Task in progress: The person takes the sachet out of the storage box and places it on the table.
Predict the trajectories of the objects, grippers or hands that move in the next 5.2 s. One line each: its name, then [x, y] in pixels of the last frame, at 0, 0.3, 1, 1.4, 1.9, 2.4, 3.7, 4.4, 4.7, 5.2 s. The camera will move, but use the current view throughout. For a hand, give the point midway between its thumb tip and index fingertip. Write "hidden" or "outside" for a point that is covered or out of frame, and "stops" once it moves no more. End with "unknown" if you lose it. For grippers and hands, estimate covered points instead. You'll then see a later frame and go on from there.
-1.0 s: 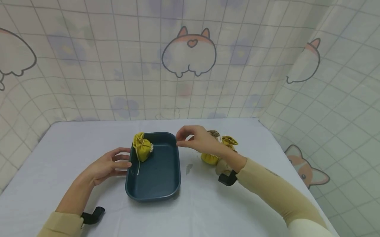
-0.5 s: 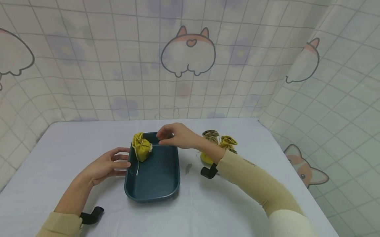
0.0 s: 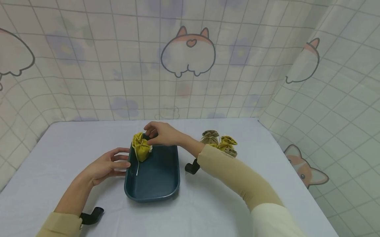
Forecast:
yellow drawstring sachet: [141, 148] [141, 148] [142, 150] [143, 151] [142, 149] [144, 146] [184, 148] [206, 158] [209, 165] [208, 167]
right hand: [147, 136] [145, 137] [143, 142] [145, 143] [144, 141] [148, 138] [188, 140] [209, 150] [212, 158] [211, 159]

